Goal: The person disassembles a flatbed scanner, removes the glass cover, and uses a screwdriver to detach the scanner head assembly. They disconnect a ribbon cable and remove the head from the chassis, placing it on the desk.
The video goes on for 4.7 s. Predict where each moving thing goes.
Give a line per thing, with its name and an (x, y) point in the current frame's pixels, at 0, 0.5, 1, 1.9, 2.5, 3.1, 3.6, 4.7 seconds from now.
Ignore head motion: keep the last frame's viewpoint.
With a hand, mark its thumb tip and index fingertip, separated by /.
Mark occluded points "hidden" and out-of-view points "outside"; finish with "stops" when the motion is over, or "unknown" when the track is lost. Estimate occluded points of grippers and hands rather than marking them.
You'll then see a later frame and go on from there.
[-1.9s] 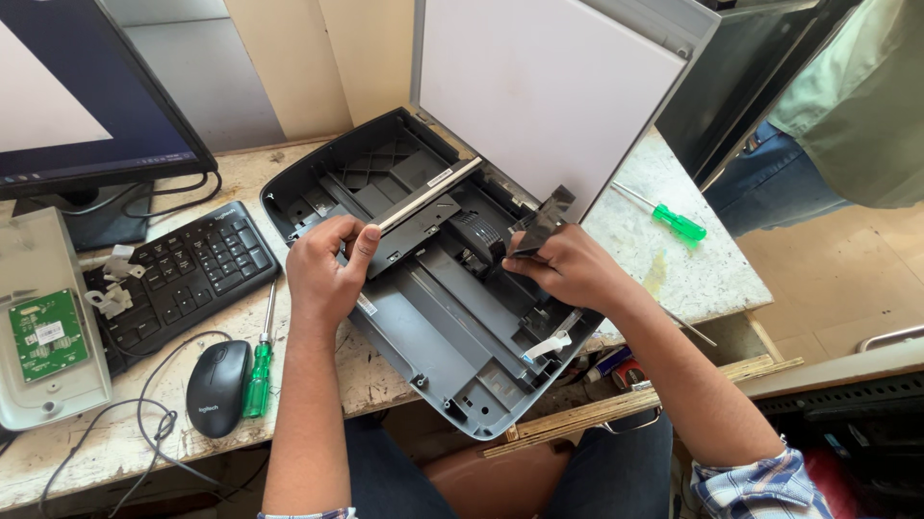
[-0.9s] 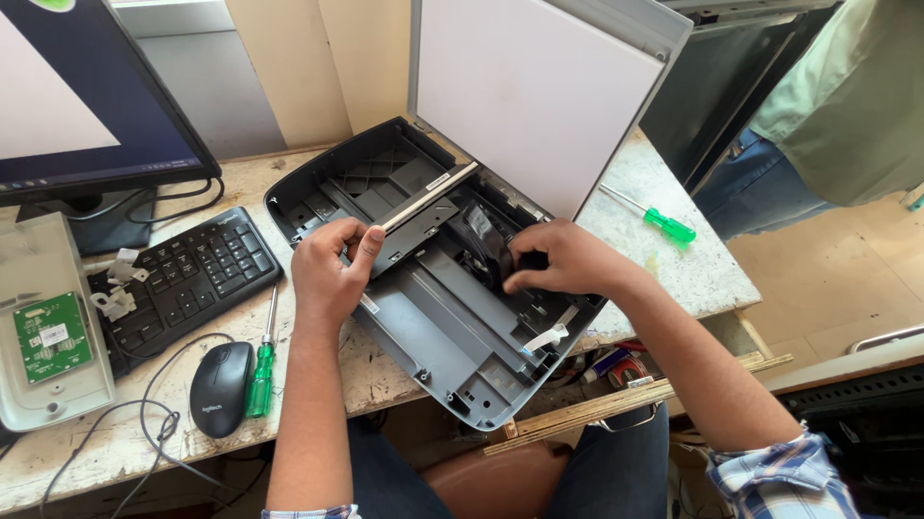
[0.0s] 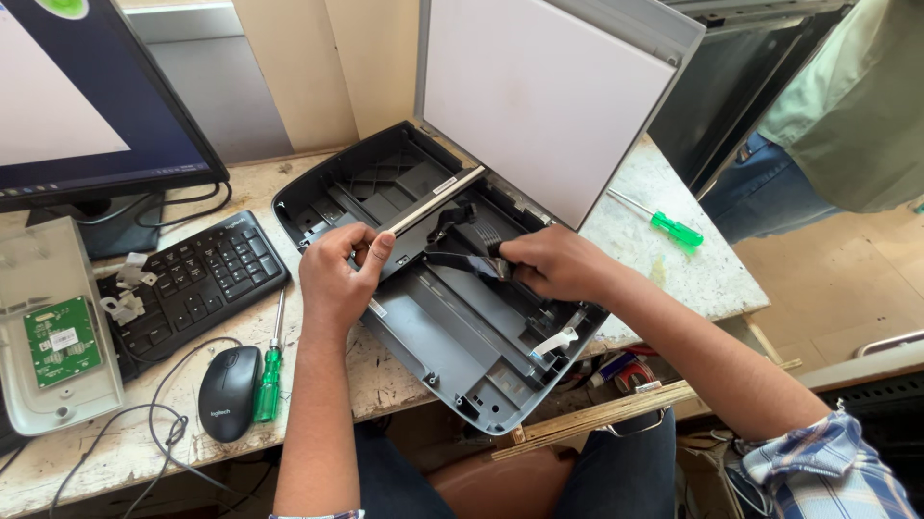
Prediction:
scanner head assembly: (424, 216) (426, 210) (426, 215) (429, 221) (439, 232) (444, 229) (444, 191) outside
creased black ribbon cable: (469, 257) (467, 239) (512, 180) (659, 210) (632, 203) (583, 264) (560, 242) outside
left hand: (394, 232)/(376, 254) (398, 232)/(379, 253) (406, 243)/(386, 260) (405, 248)/(385, 266) (445, 275)/(395, 227) (451, 278)/(403, 258) (456, 265)/(394, 218) outside
right hand: (521, 273)/(523, 263) (511, 261)/(516, 253) (537, 191)/(549, 188) (647, 256)/(647, 240) (653, 231)/(645, 201) (598, 256)/(625, 211) (619, 312)/(645, 281) (653, 52)/(670, 43)

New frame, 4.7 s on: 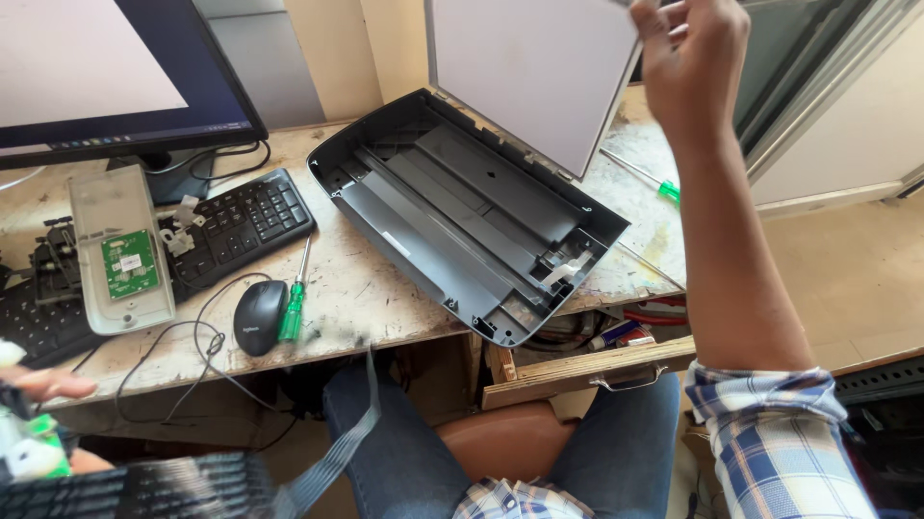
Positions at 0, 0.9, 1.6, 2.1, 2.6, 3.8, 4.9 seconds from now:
flatbed scanner with grey lid: (465, 216) (450, 207) (479, 164) (496, 120) (503, 132) stops
scanner head assembly: (26, 444) (69, 425) (368, 242) (429, 240) (490, 252) (463, 254) (461, 244)
creased black ribbon cable: (310, 483) (254, 399) (428, 260) (494, 263) (538, 234) (534, 278) (538, 286)
left hand: (90, 456)/(33, 362) (138, 442)/(88, 361) (373, 311)/(365, 270) (433, 299)/(395, 253) (496, 307)/(448, 271) (463, 292)/(421, 256) (447, 267)/(415, 243)
right hand: (634, 1)/outside (454, 372)/(458, 314) (593, 240)/(597, 244) (618, 163)/(619, 147) (592, 211)/(615, 196) (590, 228)/(607, 216) (574, 343)/(568, 342)

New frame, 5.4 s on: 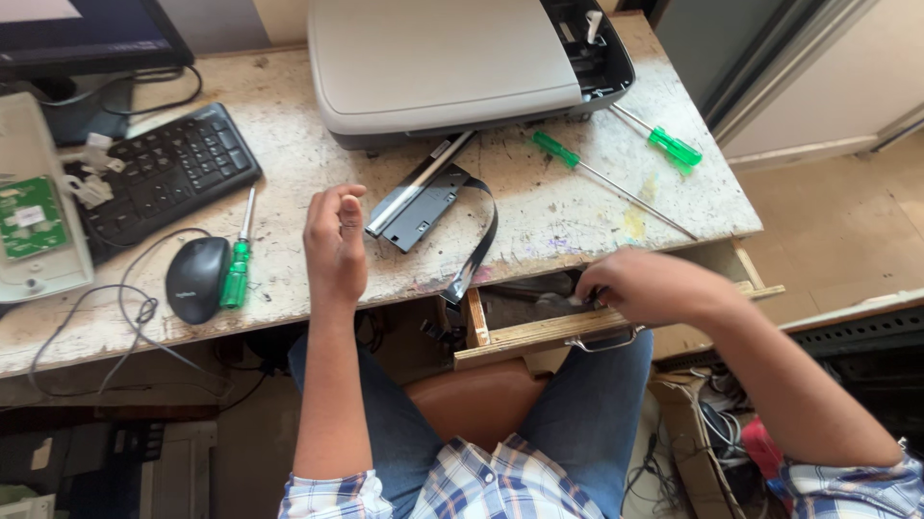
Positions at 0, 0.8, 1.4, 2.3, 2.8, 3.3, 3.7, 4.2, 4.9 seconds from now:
scanner head assembly: (422, 198) (422, 198) (422, 198) (422, 198) (422, 198) (427, 185) (394, 193) (389, 167) (336, 114)
creased black ribbon cable: (484, 242) (484, 242) (484, 242) (484, 242) (484, 242) (484, 242) (435, 250) (425, 218) (399, 216)
long straight black ribbon cable: (589, 296) (531, 235) (691, 155) (556, 171) (583, 178) (596, 180) (602, 181) (600, 179) (631, 341)
left hand: (347, 197)/(364, 191) (397, 220)/(381, 207) (590, 308)/(600, 301) (413, 270)/(430, 216) (398, 247)/(383, 186) (437, 227)/(387, 211) (360, 211)/(397, 224) (379, 215)/(399, 201) unknown
right hand: (602, 303)/(577, 296) (499, 227)/(488, 223) outside (553, 181)/(538, 132) (484, 245)/(471, 209) (488, 240)/(484, 215) (502, 227)/(503, 203) (504, 229)/(508, 216) (486, 290)/(473, 304)

